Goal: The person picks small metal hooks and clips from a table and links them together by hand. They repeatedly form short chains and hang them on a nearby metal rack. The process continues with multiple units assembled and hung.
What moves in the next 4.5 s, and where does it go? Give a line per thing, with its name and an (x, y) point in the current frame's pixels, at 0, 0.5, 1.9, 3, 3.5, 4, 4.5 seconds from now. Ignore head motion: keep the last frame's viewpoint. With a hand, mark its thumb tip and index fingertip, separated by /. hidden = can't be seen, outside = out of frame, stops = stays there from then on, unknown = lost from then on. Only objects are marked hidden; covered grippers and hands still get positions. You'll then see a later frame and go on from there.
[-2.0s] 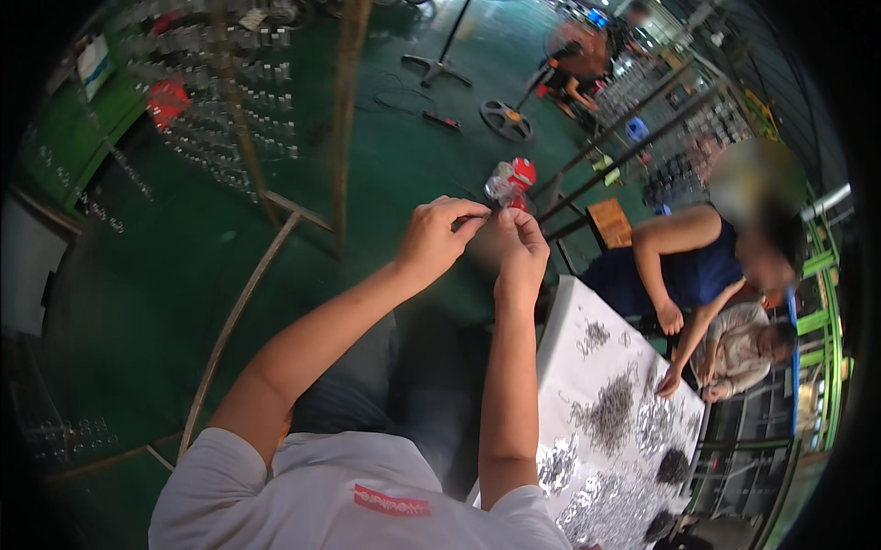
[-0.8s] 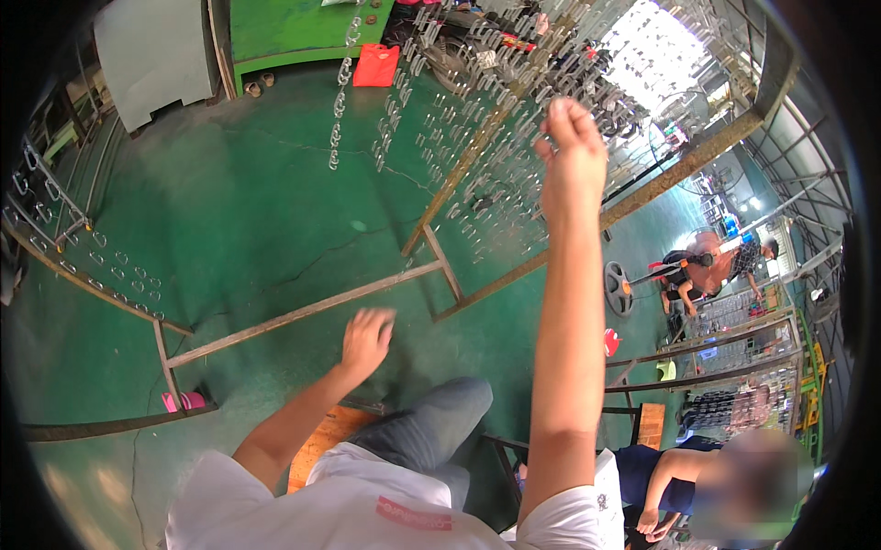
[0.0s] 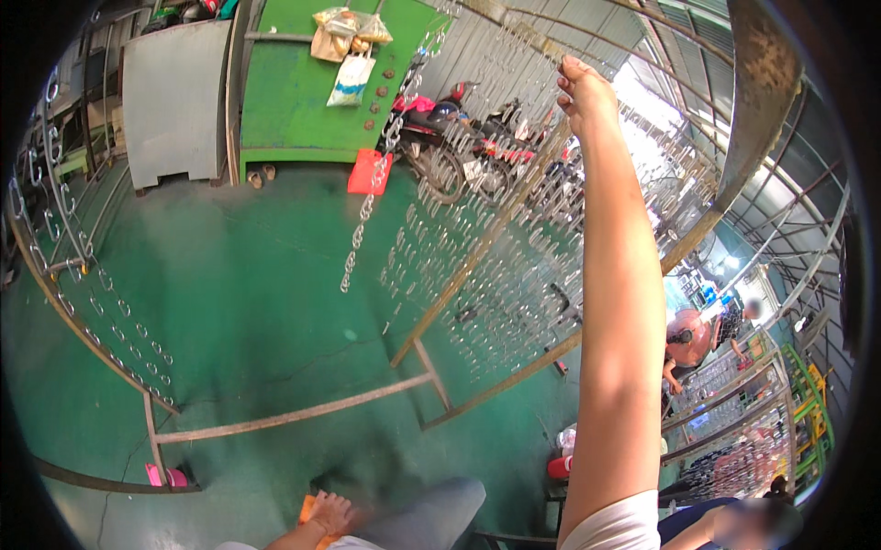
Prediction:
long chain of metal hooks and clips: (541, 117) (545, 88) hidden hidden hidden hidden hidden
left hand: (353, 513)/(344, 508) (358, 506)/(348, 501) (353, 511)/(343, 506) outside stops
right hand: (562, 55)/(560, 57) (565, 35)/(564, 36) (569, 155)/(562, 151) outside outside outside outside

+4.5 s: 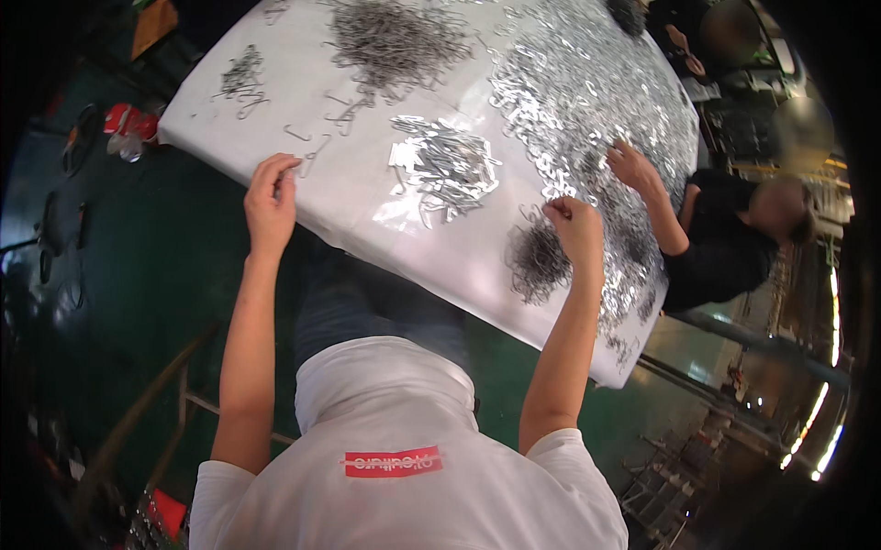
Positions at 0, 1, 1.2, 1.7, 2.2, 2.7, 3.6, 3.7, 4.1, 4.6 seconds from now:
left hand: (289, 171)/(297, 159) (312, 182)/(304, 163) (311, 182)/(302, 163) (314, 159)/(301, 141) (398, 171)/(390, 157) (398, 160)/(395, 157) (417, 198)/(421, 197) (420, 199)/(424, 198) (402, 153)/(401, 146) (402, 141)/(399, 136)
right hand: (542, 208)/(544, 204) (448, 141)/(444, 150) (528, 197)/(532, 197) (398, 129)/(399, 127) (445, 140)/(447, 135) (451, 193)/(447, 188) (445, 181)/(437, 177) (448, 180)/(439, 179) (469, 184)/(461, 183) (435, 180)/(432, 176)

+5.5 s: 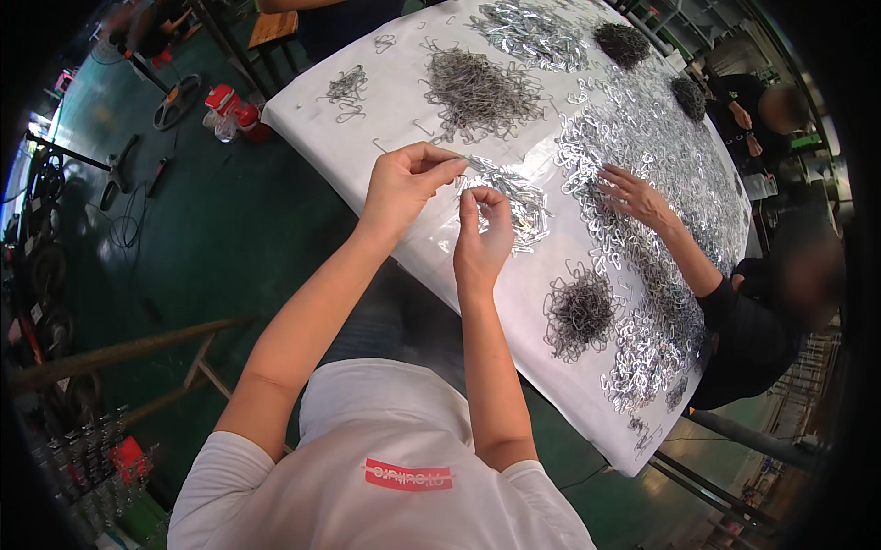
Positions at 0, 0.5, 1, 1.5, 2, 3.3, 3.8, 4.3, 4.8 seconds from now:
short chain of metal hooks and clips: (465, 176) (412, 156) (326, 195) (343, 206) (419, 248) (489, 313) (465, 317) (423, 300) (409, 275)
dark wire hook: (380, 146) (380, 146) (380, 146) (382, 155) (424, 230) hidden hidden hidden hidden
shiny metal clip: hidden hidden hidden hidden hidden hidden (494, 225) (438, 250) (409, 264)
left hand: (461, 166)/(460, 163) (411, 147)/(411, 141) (319, 186)/(320, 177) (339, 208)/(338, 195) (410, 254)/(416, 237) (472, 220)/(495, 202) (491, 234)/(491, 226) (434, 257)/(433, 250) (403, 270)/(403, 259)
right hand: (463, 195)/(470, 195) (471, 213)/(479, 214) (397, 131)/(405, 131) (393, 160)/(407, 157) (438, 245)/(434, 242) (496, 321)/(501, 321) (470, 324)/(476, 323) (429, 303)/(434, 301) (411, 284)/(416, 279)

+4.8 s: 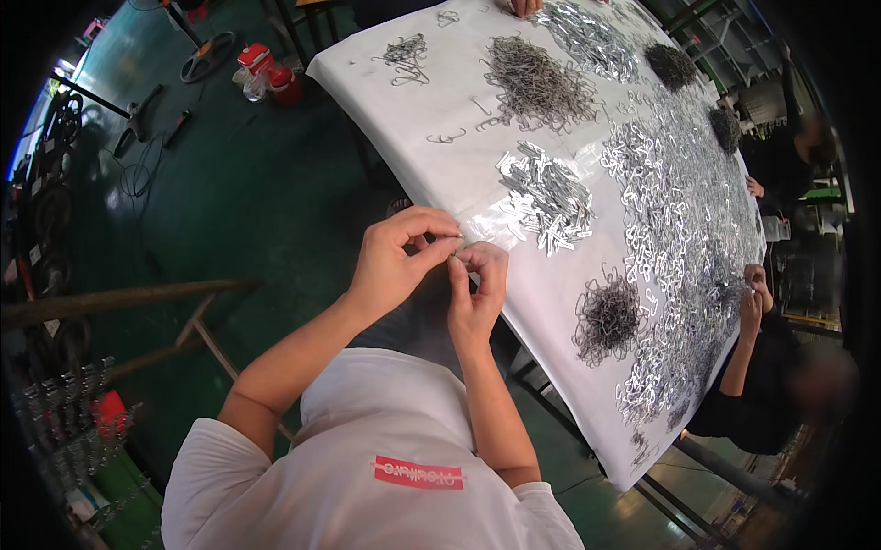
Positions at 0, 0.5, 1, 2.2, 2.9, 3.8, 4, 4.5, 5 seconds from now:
short chain of metal hooks and clips: (456, 250) (431, 242) (454, 261) (494, 292) (483, 279) (463, 260) (463, 263) (472, 263) (492, 279)
dark wire hook: (457, 135) (442, 136) (504, 225) hidden hidden hidden hidden hidden hidden
dark wire hook: hidden hidden hidden (480, 109) (480, 109) (480, 109) (481, 105) (490, 266) (500, 280)
shiny metal clip: hidden hidden hidden (504, 240) (495, 256) hidden hidden hidden hidden
left hand: (452, 243)/(454, 232) (426, 243)/(428, 233) (449, 263)/(448, 251) (493, 247)/(502, 234) (489, 262)/(489, 255) (456, 264)/(460, 253) (457, 264)/(459, 256) (463, 270)/(469, 256) (480, 280)/(491, 265)
right hand: (453, 261)/(459, 257) (442, 145)/(447, 140) (514, 206)/(513, 213) (514, 294)/(516, 291) (489, 284)/(492, 283) (495, 126)/(499, 126) (484, 106)/(493, 106) (505, 250)/(502, 250) (503, 279)/(506, 278)

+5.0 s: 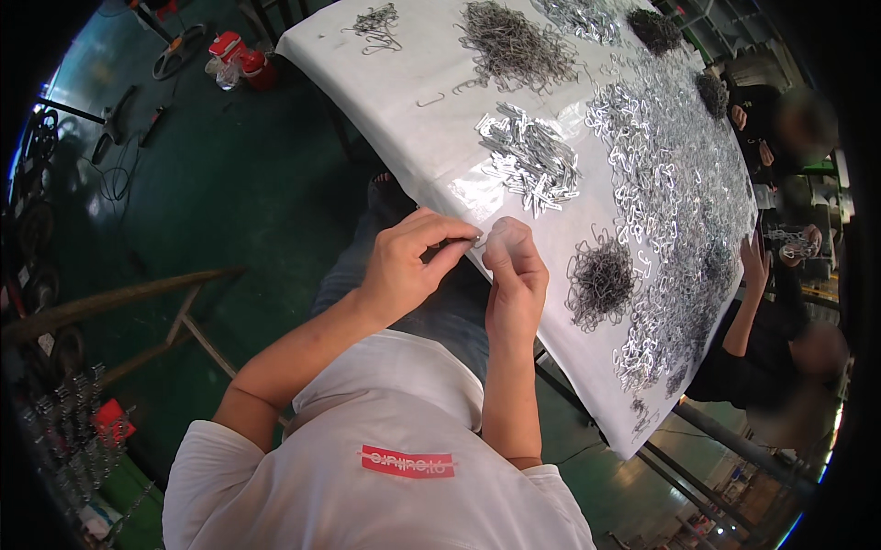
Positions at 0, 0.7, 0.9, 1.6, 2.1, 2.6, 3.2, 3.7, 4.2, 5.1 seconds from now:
short chain of metal hooks and clips: (476, 242) (482, 252) (475, 251) (468, 227) (452, 230) (453, 238) (472, 247) (488, 253) (480, 244) (458, 223)
dark wire hook: (431, 100) (431, 100) (431, 100) (431, 100) (431, 105) (469, 213) (486, 247) hidden hidden hidden
shiny metal clip: hidden (502, 130) (502, 137) (473, 216) hidden hidden hidden hidden hidden hidden
shiny metal clip: hidden hidden hidden hidden hidden hidden hidden (506, 156) (501, 187) hidden
left hand: (464, 244)/(474, 227) (500, 135)/(501, 130) (498, 145)/(499, 137) (460, 226)/(465, 213) (445, 233)/(448, 225) (445, 243)/(450, 231) (464, 246)/(474, 228) (499, 174)/(502, 165) (493, 192)/(493, 187) (451, 230)/(454, 219)
right hand: (488, 241)/(491, 240) (486, 255)/(491, 253) (480, 253)/(484, 251) (461, 236)/(466, 230) (439, 107)/(445, 101) (485, 195)/(479, 196) (493, 245)/(495, 243) (496, 254)/(499, 252) (484, 244)/(488, 241) (512, 89)/(492, 63)

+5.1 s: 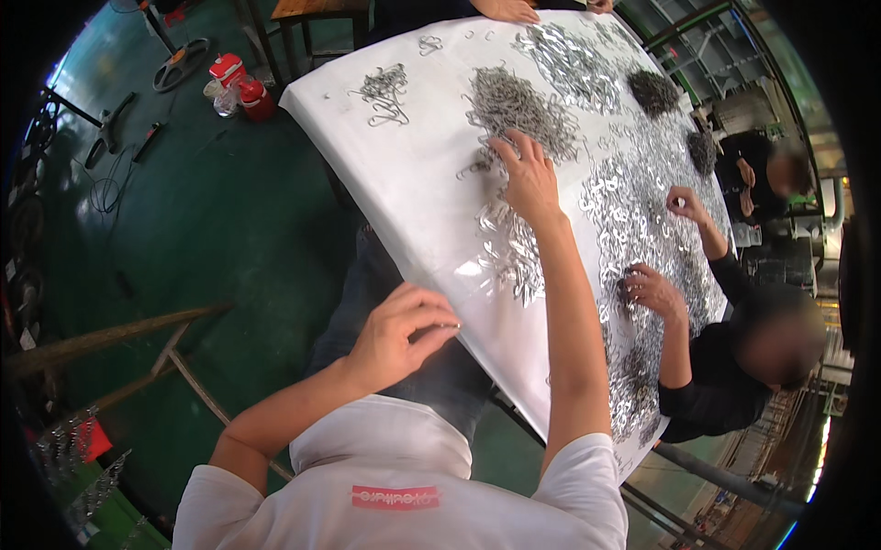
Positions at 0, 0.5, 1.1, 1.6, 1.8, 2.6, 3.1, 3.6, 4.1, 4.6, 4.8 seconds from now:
short chain of metal hooks and clips: (457, 326) (458, 318) (459, 327) (456, 328) (456, 331) (465, 343) (458, 349) (450, 342) (462, 326) (454, 328) (454, 331)
dark wire hook: hidden hidden hidden (442, 157) (457, 185) (472, 338) hidden hidden hidden hidden hidden
shiny metal clip: hidden hidden hidden hidden hidden hidden (479, 209) (480, 245) (469, 318) hidden hidden
left hand: (450, 331)/(454, 322) (451, 325)/(455, 313) (451, 333)/(455, 323) (449, 334)/(452, 325) (448, 337)/(452, 329) (452, 345)/(464, 332) (475, 217)/(476, 208) (471, 254)/(472, 244) (457, 324)/(459, 313) (446, 332)/(449, 323) (447, 335)/(449, 326)
right hand: (513, 170)/(497, 143) (489, 136)/(484, 125) (506, 214)/(510, 203) (442, 163)/(450, 157) (454, 189)/(456, 194) (474, 341)/(476, 339) (472, 356)/(475, 353) (463, 342)/(464, 338) (453, 332)/(457, 326) (475, 172)/(485, 177) (472, 164)/(487, 171)

